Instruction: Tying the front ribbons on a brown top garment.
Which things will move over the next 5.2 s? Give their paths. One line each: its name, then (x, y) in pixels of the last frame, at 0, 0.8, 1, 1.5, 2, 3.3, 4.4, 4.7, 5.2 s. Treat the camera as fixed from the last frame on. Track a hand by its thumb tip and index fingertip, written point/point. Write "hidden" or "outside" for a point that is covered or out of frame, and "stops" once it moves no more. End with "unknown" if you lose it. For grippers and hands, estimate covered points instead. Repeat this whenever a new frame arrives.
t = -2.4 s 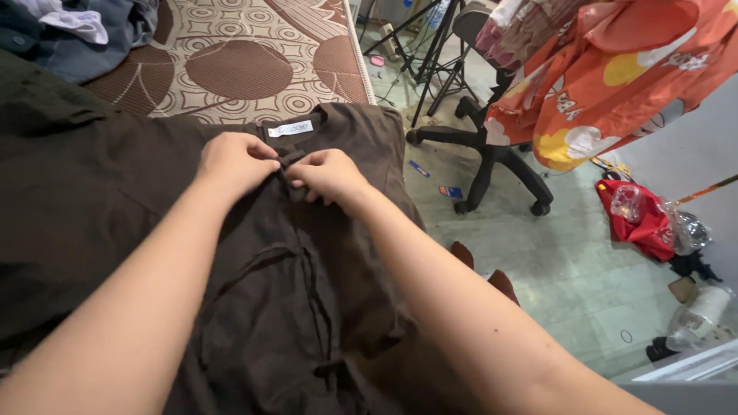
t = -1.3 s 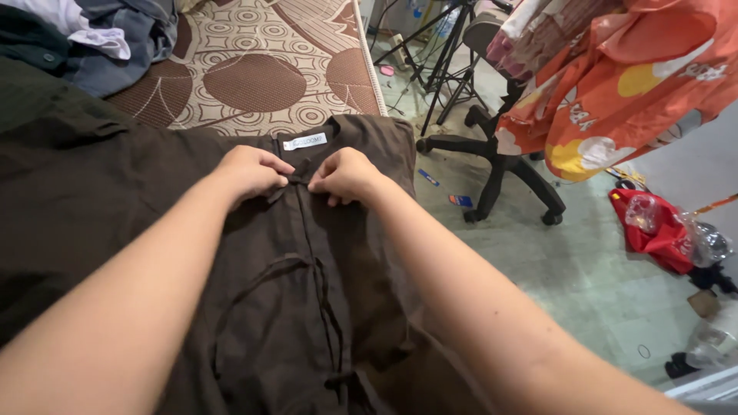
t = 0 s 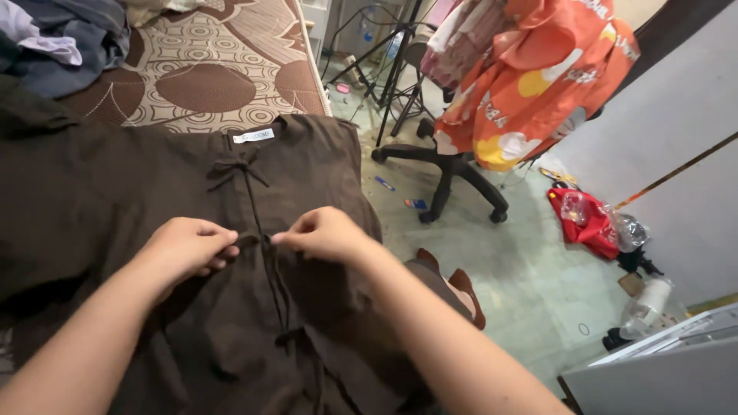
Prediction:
brown ribbon tie: (258, 240) (253, 218) (269, 213) (280, 176) (279, 179) (283, 179) (280, 228) stops
left hand: (233, 238)/(236, 247) (135, 250)/(127, 242) (200, 186)/(193, 171) (271, 162)/(269, 153) (279, 170)/(282, 164) (257, 172)/(263, 165) (259, 237)/(253, 217) (262, 232)/(251, 231) (252, 232)/(243, 236)
right hand: (279, 240)/(289, 244) (341, 218)/(340, 217) (346, 191)/(347, 186) (289, 172)/(295, 164) (283, 169)/(285, 160) (307, 175)/(299, 165) (300, 233)/(292, 215) (296, 229)/(295, 224) (301, 228)/(301, 226)

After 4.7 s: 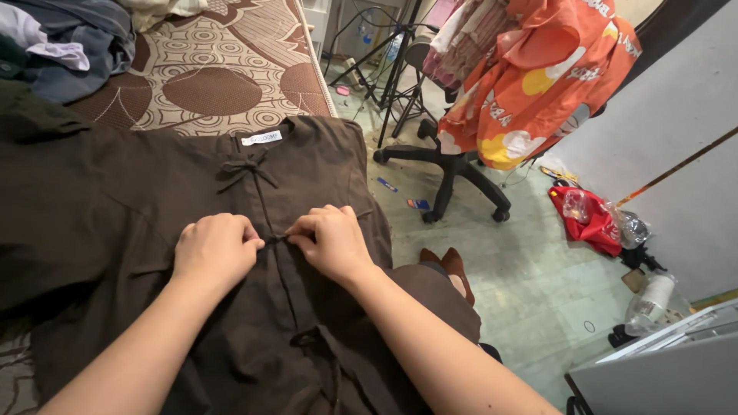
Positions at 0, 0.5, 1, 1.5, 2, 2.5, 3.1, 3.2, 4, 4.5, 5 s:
brown ribbon tie: (274, 239) (272, 240) (269, 236) (274, 235) (275, 215) (276, 230) (272, 242) (276, 241) (269, 246) stops
left hand: (260, 245)/(249, 244) (250, 245)/(241, 249) (242, 241)/(243, 228) (273, 247)/(274, 228) (258, 213)/(256, 205) (258, 266)/(251, 257) (256, 238)/(250, 237) (256, 243)/(256, 239) (263, 246)/(266, 243) (262, 247)/(261, 247) (261, 257)/(262, 251)
right hand: (293, 242)/(292, 237) (299, 241)/(298, 238) (306, 240)/(305, 229) (286, 239)/(285, 229) (298, 224)/(298, 216) (307, 223)/(309, 211) (286, 257)/(294, 249) (294, 254)/(294, 245) (272, 247)/(282, 238) (267, 250)/(284, 240) (272, 249)/(292, 244)

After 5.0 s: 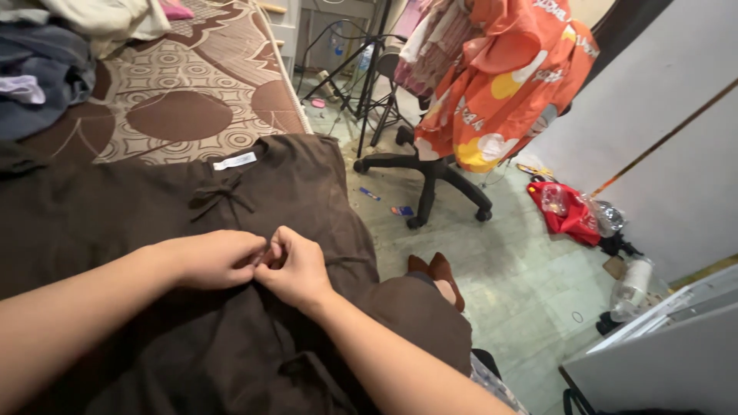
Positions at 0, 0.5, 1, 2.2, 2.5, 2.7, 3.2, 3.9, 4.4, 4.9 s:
left hand: (248, 273)/(249, 267) (254, 272)/(254, 263) (248, 274)/(250, 266) (248, 260)/(245, 255) (247, 268)/(245, 263) (252, 270)/(242, 267) (249, 266)/(248, 260) (254, 259)/(247, 258) (253, 269)/(246, 260) (258, 271)/(253, 264)
right hand: (260, 264)/(280, 257) (264, 261)/(290, 255) (266, 264)/(289, 255) (262, 251)/(288, 244) (256, 256)/(286, 250) (257, 258)/(290, 253) (262, 260)/(283, 248) (263, 246)/(266, 246) (269, 252)/(273, 251) (277, 242)/(278, 248)

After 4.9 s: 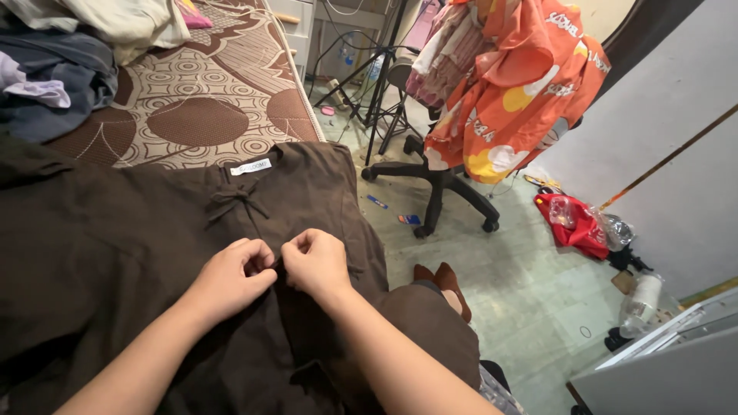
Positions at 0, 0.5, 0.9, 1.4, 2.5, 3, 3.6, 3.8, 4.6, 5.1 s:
brown ribbon tie: (279, 265) (280, 267) (296, 256) (293, 243) (265, 245) (268, 246) (268, 246) (275, 250) (276, 238) (274, 228)
left hand: (271, 275)/(266, 268) (266, 275)/(263, 267) (264, 278)/(261, 267) (269, 259)/(265, 255) (279, 255)/(268, 253) (269, 255)/(264, 251) (268, 254)/(264, 250) (268, 257)/(270, 249) (253, 205)/(255, 189) (280, 207)/(288, 185)
right hand: (289, 246)/(290, 252) (304, 238)/(293, 255) (361, 209)/(356, 220) (314, 238)/(313, 217) (278, 253)/(271, 240) (279, 251)/(276, 242) (276, 250)/(276, 243) (282, 242)/(286, 242) (302, 232)/(308, 229) (273, 240)/(271, 237)

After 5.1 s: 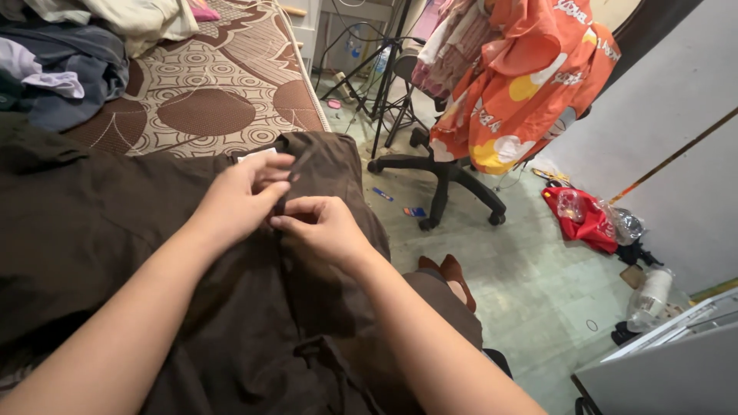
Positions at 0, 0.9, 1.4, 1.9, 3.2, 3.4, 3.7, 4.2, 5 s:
brown ribbon tie: (278, 210) (281, 216) (283, 221) (282, 222) (276, 226) (274, 228) (282, 225) (285, 229) (274, 236)
left hand: (284, 189)/(291, 167) (271, 230)/(266, 224) (276, 233)/(279, 228) (278, 232)/(279, 231) (273, 222)/(276, 231) (268, 221)/(277, 232) (273, 224)/(275, 232) (273, 227)/(277, 233) (248, 233)/(244, 242)
right hand: (277, 222)/(274, 219) (284, 218)/(291, 215) (280, 221)/(287, 212) (280, 224)/(279, 216) (284, 229)/(296, 223) (278, 237)/(286, 230) (292, 225)/(295, 223) (301, 226)/(302, 225) (315, 237)/(329, 240)

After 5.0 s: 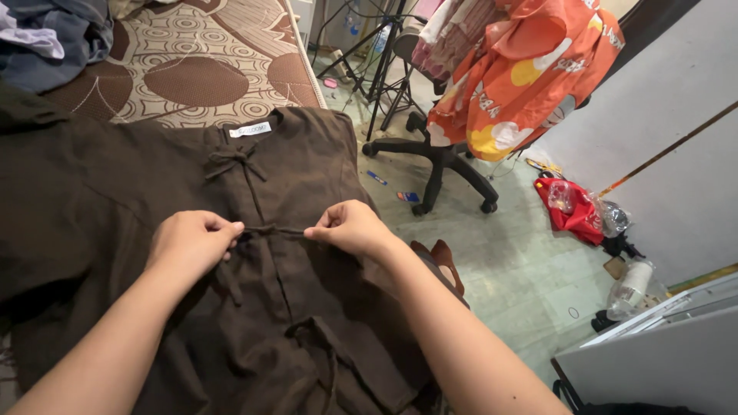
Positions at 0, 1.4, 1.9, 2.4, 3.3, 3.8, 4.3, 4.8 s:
brown ribbon tie: (266, 232) (264, 236) (273, 234) (280, 244) (264, 224) (266, 234) (271, 231) (262, 221)
left hand: (239, 227)/(235, 237) (237, 235)/(231, 236) (258, 238)/(259, 231) (262, 247)/(271, 231) (256, 225)/(264, 210) (252, 235)/(255, 220) (248, 245)/(249, 234) (248, 219)/(253, 205)
right hand: (309, 235)/(323, 239) (290, 240)/(290, 236) (293, 242)/(289, 234) (297, 247)/(294, 244) (274, 231)/(274, 225) (277, 230)/(284, 214) (286, 226)/(286, 210) (276, 226)/(269, 218)

